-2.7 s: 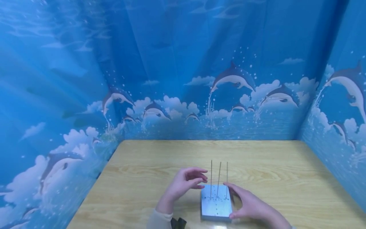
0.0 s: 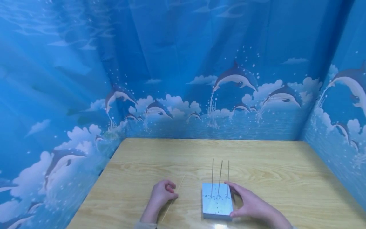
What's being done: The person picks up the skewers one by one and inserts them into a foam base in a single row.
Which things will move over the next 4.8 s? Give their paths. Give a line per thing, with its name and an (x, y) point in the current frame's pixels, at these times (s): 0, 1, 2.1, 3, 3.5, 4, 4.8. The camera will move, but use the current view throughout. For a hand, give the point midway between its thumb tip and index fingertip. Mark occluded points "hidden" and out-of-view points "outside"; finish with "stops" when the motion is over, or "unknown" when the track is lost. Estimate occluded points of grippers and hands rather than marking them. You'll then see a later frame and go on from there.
thin wooden skewer: (173, 198) (174, 195) (179, 183) (190, 172) (195, 171) (203, 173) (205, 177)
left hand: (176, 192) (174, 194) (179, 181) (190, 172) (195, 171) (203, 172) (205, 177)

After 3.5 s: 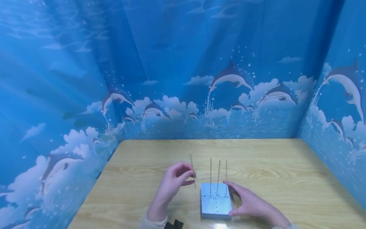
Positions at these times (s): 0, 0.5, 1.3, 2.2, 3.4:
thin wooden skewer: (193, 171) (201, 173) (203, 177) stops
left hand: (193, 171) (201, 173) (203, 177) (204, 179) (204, 180)

